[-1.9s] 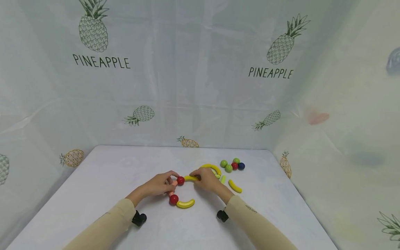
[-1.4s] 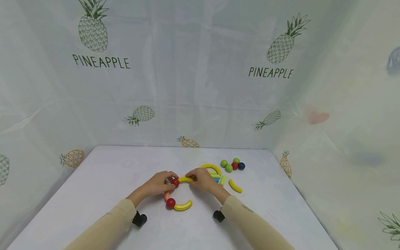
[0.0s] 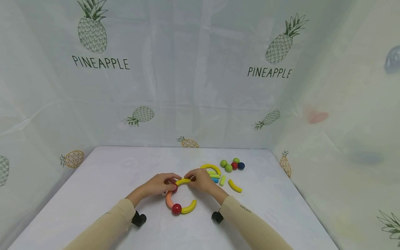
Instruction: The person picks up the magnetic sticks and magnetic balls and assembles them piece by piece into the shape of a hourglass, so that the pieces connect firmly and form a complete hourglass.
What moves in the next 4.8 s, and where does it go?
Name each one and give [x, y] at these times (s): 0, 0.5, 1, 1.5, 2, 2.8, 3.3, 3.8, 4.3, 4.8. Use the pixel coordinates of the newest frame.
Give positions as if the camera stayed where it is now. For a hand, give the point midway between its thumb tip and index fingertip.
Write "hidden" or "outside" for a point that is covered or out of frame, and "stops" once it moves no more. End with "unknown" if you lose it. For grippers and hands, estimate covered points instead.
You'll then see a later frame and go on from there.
green magnetic ball: [228, 168] [228, 168] [228, 168] [228, 168] [228, 168] [228, 167] [228, 168] [227, 171] [224, 170] [206, 181]
right hand: [186, 183] [188, 184] [187, 185] [187, 183] [188, 183] [228, 170] [230, 171] [230, 173] [226, 173] [206, 184]

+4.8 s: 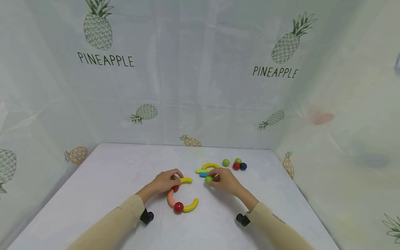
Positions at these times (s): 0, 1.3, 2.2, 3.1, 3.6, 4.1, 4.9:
green magnetic ball: [209, 180] [194, 183] stops
right hand: [209, 183] [195, 185] [200, 199] [196, 206] [197, 203] [198, 198] [199, 193]

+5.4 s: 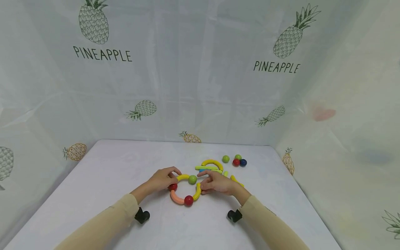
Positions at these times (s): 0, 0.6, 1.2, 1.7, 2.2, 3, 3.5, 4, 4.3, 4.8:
right hand: [199, 184] [198, 184] [198, 185] [198, 185] [198, 185] [199, 185] [201, 185] [222, 178] [226, 178] [224, 181]

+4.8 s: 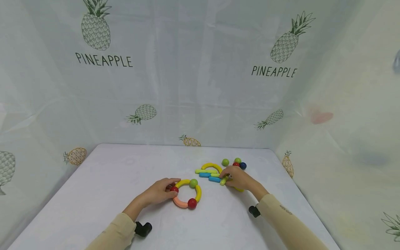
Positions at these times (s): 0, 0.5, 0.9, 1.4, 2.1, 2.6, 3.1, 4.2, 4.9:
green magnetic ball: [194, 183] [194, 183] [193, 184] [193, 184] [193, 184] [192, 184] [190, 183] [184, 181] [184, 182]
short lime-green magnetic stick: [224, 181] [224, 182] [219, 179] [211, 175] [198, 174] [194, 176] [191, 174] [185, 173] [185, 174]
left hand: [179, 191] [179, 191] [179, 191] [179, 190] [179, 190] [178, 190] [178, 190] [177, 193] [181, 178]
right hand: [224, 184] [224, 185] [221, 182] [211, 177] [198, 177] [195, 178] [192, 175] [184, 175] [186, 175]

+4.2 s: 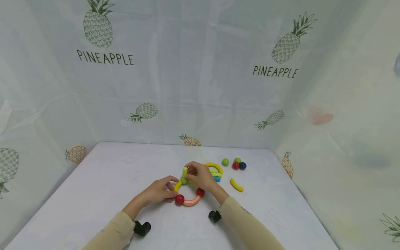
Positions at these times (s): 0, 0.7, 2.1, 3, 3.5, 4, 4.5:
green magnetic ball: [184, 181] [185, 181] [182, 179] [176, 182] stops
short lime-green magnetic stick: [185, 172] [185, 173] [182, 170] [175, 173] stops
short blue magnetic stick: [216, 179] [216, 179] [213, 177] [213, 181] [207, 177] [198, 175] [196, 177]
left hand: [178, 192] [181, 177] [183, 172] [175, 174] [175, 176] stops
right hand: [185, 174] [186, 174] [214, 179] [213, 184] [207, 180] [198, 178] [196, 178]

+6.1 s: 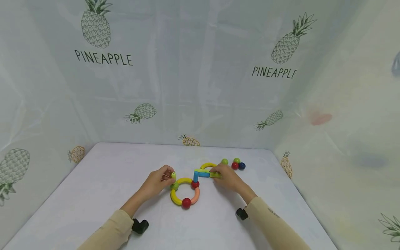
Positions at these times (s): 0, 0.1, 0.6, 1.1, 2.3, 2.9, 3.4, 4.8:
short lime-green magnetic stick: [214, 176] [214, 176] [213, 178] [214, 180] [200, 183] [189, 190] [187, 195] [187, 197]
right hand: [213, 178] [213, 178] [212, 180] [212, 182] [199, 185] [188, 193] [186, 197] [201, 191]

